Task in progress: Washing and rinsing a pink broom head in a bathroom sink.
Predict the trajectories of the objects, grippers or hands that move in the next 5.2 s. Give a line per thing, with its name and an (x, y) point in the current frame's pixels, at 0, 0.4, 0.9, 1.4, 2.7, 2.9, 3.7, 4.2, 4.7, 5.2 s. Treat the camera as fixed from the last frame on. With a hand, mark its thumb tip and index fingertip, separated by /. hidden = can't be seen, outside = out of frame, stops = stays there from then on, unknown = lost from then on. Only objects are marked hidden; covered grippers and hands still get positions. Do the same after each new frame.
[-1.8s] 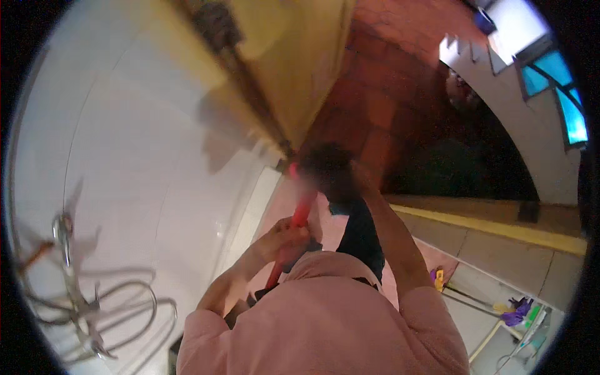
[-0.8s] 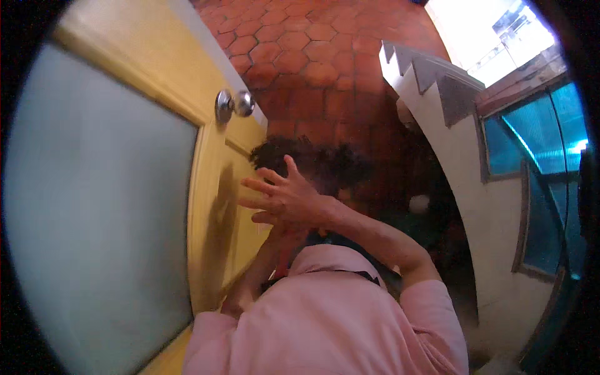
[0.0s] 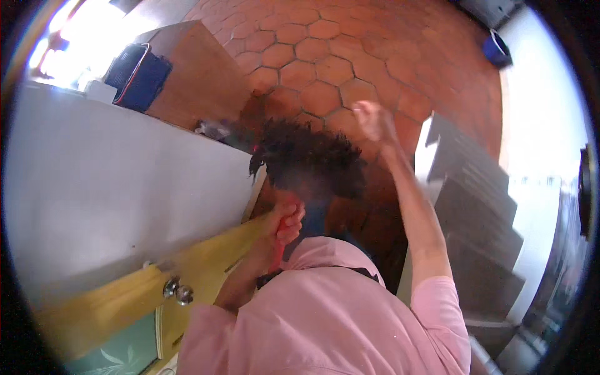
pink broom with red handle and black bristles: (284, 225) (280, 89) (287, 3) outside (156, 1) (151, 7) (137, 8) (128, 4) stops
left hand: (291, 204)/(296, 211) (286, 86)/(295, 88) outside/(293, 1) outside (155, 0)/(154, 2) (152, 6)/(151, 7) (138, 6)/(138, 7) (130, 2)/(129, 3) stops
right hand: (358, 105)/(356, 106) (312, 23)/(311, 21) outside outside outside outside outside outside outside outside

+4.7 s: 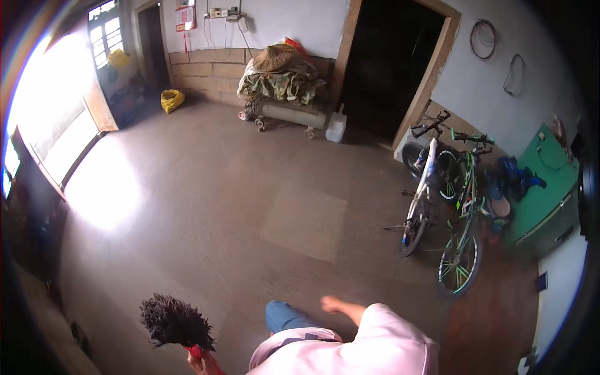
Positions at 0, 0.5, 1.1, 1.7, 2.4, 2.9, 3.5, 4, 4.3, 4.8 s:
pink broom with red handle and black bristles: (192, 349) (146, 273) (141, 172) (140, 131) (127, 130) (97, 146) (93, 126) (94, 115) (109, 105) (125, 95)
left hand: (211, 336)/(210, 338) (152, 271)/(152, 271) (147, 162)/(144, 158) (114, 237)/(116, 239) (102, 172)/(104, 175) (68, 208)/(76, 205) (52, 133)/(53, 133) (78, 100)/(80, 99) (105, 94)/(106, 94) (126, 93)/(127, 92)
right hand: (323, 307)/(324, 308) (245, 238)/(246, 238) (136, 194)/(133, 193) (147, 122)/(147, 120) (135, 115)/(136, 114) (106, 123)/(108, 123) (132, 125)/(130, 127) (113, 127)/(113, 127) (116, 118)/(116, 119) (148, 132)/(145, 132)

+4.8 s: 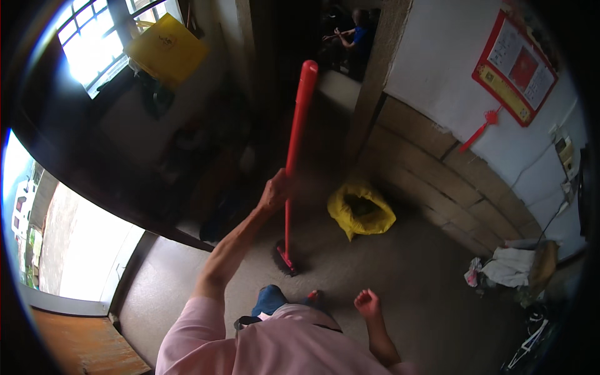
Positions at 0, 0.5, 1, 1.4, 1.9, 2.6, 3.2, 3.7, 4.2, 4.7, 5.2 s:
pink broom with red handle and black bristles: (289, 187) (303, 165) (319, 165) (329, 150) (326, 158) (341, 149) (346, 147) (347, 150) (347, 155) (277, 158) (215, 220)
left hand: (293, 181)/(293, 177) (308, 148)/(304, 142) (334, 138)/(332, 133) (335, 154)/(330, 149) (340, 152)/(334, 144) (347, 158)/(339, 150) (350, 159)/(343, 151) (352, 161)/(346, 154) (353, 166)/(346, 157) (272, 145)/(270, 142) (142, 192)/(149, 206)
right hand: (369, 287)/(366, 291) (384, 250)/(383, 252) (352, 123)/(349, 117) (342, 133)/(340, 129) (367, 128)/(363, 116) (389, 69)/(389, 68) (396, 71)/(394, 69) (400, 74)/(399, 72) (403, 79)/(402, 76) (398, 162)/(399, 166) (372, 239)/(380, 249)

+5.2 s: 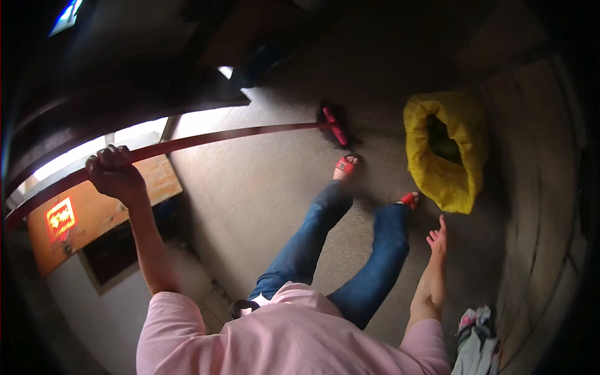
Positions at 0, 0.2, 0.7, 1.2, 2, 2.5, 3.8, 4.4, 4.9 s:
pink broom with red handle and black bristles: (206, 139) (203, 130) (209, 104) (211, 64) (52, 150) (243, 66) hidden hidden hidden
yellow sack: (445, 150) (445, 150) (448, 142) (474, 217) (458, 227) stops
left hand: (94, 154)/(102, 169) (74, 151)/(81, 167) (118, 99)/(123, 103) (173, 34)/(173, 34) (29, 145)/(27, 140) (135, 212)/(131, 207) unknown
right hand: (441, 214)/(441, 224) (457, 189)/(450, 190) (480, 200)/(479, 198) (476, 272)/(486, 273) (349, 114)/(341, 123) (253, 29)/(251, 39) unknown

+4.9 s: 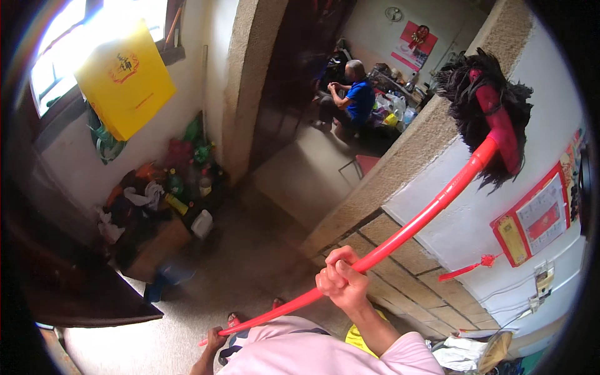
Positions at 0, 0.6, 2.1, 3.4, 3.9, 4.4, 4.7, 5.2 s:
pink broom with red handle and black bristles: (370, 261) (358, 258) (363, 268) (317, 310) (332, 323) (291, 313) (287, 301) (280, 298)
left hand: (229, 332)/(223, 335) (225, 339)/(220, 340) (222, 339)/(217, 340) (203, 297)/(209, 291) (180, 267)/(184, 267) (200, 262)/(201, 273) (252, 278)/(253, 286) (244, 273)/(242, 281)
right hand: (345, 261)/(334, 259) (329, 259)/(323, 257) (337, 258)/(337, 259) (468, 287)/(468, 289) (404, 312)/(397, 318) (369, 313)/(370, 321) (367, 308)/(369, 316) (362, 312)/(364, 320)

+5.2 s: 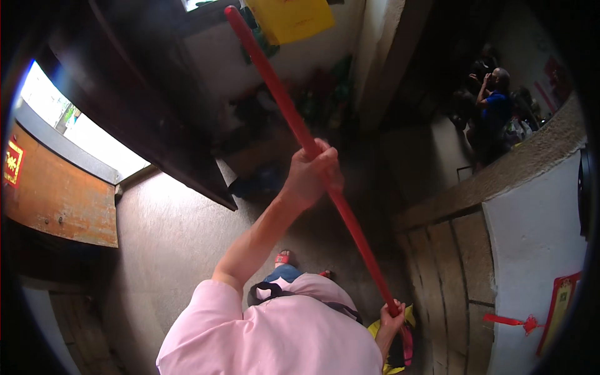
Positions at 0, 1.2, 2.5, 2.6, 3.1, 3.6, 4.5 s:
pink broom with red handle and black bristles: (349, 220) (321, 251) (306, 236) (293, 235) (275, 238) (292, 222) (411, 219)
wooden door leaf: (127, 108) (146, 122) (198, 110) stops
left hand: (334, 150)/(328, 158) (109, 92)/(93, 116) (196, 123)/(215, 125) (202, 141)/(220, 144) (195, 183)/(218, 178) (258, 180)/(263, 186) (435, 235)/(424, 237)
right hand: (405, 300)/(400, 308) (409, 312)/(405, 321) (404, 287)/(402, 294) (399, 283)/(398, 289) (375, 263)/(375, 263) (353, 239)/(354, 238) (522, 156)/(497, 132)

